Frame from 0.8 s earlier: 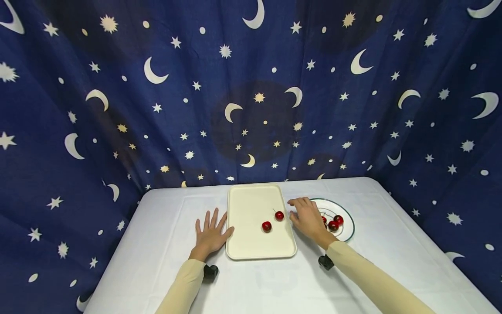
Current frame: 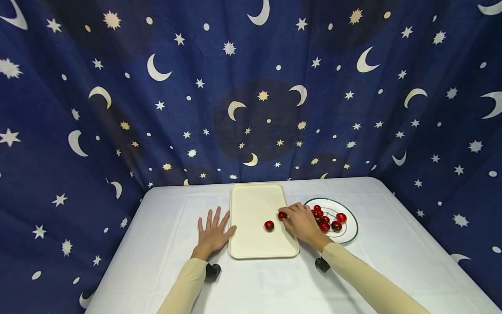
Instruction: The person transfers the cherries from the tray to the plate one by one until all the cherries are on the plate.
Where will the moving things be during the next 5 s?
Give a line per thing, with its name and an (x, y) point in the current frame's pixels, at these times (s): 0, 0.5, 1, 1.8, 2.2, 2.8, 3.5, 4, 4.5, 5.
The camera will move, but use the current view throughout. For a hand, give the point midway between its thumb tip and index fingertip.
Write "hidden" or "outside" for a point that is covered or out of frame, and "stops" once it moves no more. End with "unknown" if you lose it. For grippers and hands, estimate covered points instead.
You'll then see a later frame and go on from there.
red cherry: (282, 215) (285, 216) (292, 210) (301, 209) (306, 212) (307, 212) (309, 212) (309, 212) hidden hidden
red cherry: (269, 225) (269, 225) (269, 225) (269, 225) (269, 225) (269, 225) (269, 226) (275, 223) (296, 212) (305, 212)
right hand: (289, 216) (290, 218) (299, 211) (309, 210) (315, 212) (296, 214) (274, 227) (282, 224) (303, 213) (313, 213)

